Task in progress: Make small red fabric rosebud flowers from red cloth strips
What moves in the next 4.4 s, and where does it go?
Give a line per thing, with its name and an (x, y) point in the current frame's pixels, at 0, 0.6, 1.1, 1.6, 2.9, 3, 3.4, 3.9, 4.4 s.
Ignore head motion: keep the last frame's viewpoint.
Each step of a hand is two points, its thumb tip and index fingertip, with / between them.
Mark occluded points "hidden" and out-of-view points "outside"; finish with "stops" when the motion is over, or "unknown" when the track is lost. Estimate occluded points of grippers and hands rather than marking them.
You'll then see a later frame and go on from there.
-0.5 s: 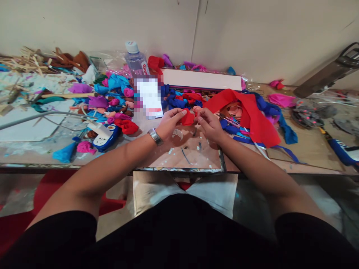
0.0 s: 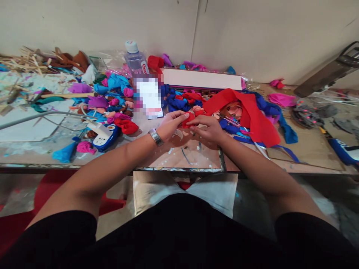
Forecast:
small red fabric rosebud: (188, 120) (189, 121) (191, 121) (196, 114) (194, 113) stops
left hand: (190, 114)/(188, 118) (193, 116)/(191, 119) (195, 121)/(192, 120) (193, 123)/(189, 112) (193, 122)/(192, 119) (193, 123)/(192, 119) (194, 122)/(190, 119) (192, 121)/(190, 119) (191, 121)/(188, 118)
right hand: (190, 129)/(187, 126) (189, 130)/(194, 124) (189, 131)/(191, 114) (196, 121)/(197, 105) (193, 124)/(194, 119) (194, 124)/(195, 120) (194, 123)/(195, 121) (193, 123)/(194, 119) (193, 123)/(190, 123)

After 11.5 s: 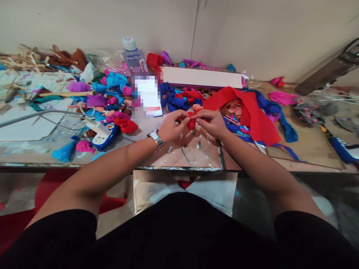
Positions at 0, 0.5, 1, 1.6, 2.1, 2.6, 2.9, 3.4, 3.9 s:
small red fabric rosebud: (191, 123) (190, 123) (191, 124) (191, 125) (191, 124) (191, 121) (192, 121) (192, 119) (195, 116)

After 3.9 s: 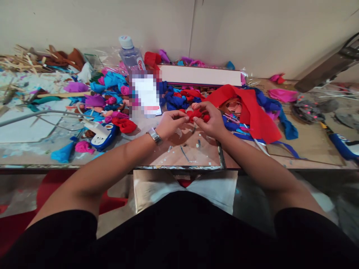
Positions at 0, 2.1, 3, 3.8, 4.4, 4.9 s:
left hand: (192, 119)/(189, 121) (194, 121)/(191, 120) (195, 121)/(193, 122) (194, 121)/(196, 121) (192, 120)/(193, 118) (193, 119)/(193, 116)

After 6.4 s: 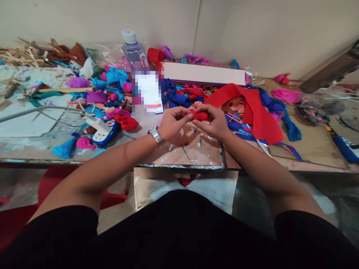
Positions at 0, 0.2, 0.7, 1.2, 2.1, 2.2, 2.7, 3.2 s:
left hand: (196, 116)/(193, 117) (196, 116)/(192, 118) (191, 113)/(187, 116) (192, 114)/(189, 118) (197, 116)/(193, 120) (197, 116)/(193, 121) (199, 120)/(194, 123) (199, 122)/(192, 126)
right hand: (193, 122)/(195, 115) (194, 120)/(194, 115) (192, 124)/(193, 107) (192, 122)/(192, 116) (193, 122)/(193, 118) (193, 122)/(193, 120) (193, 118)/(196, 118) (193, 119)/(191, 117)

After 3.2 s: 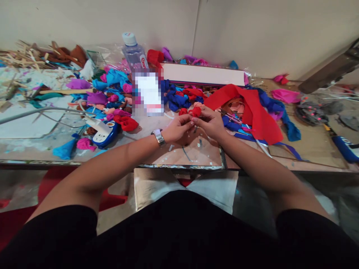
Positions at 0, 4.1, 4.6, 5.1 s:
right hand: (192, 120)/(190, 118) (107, 103)/(116, 107) (189, 57)/(190, 62) (215, 107)/(211, 101)

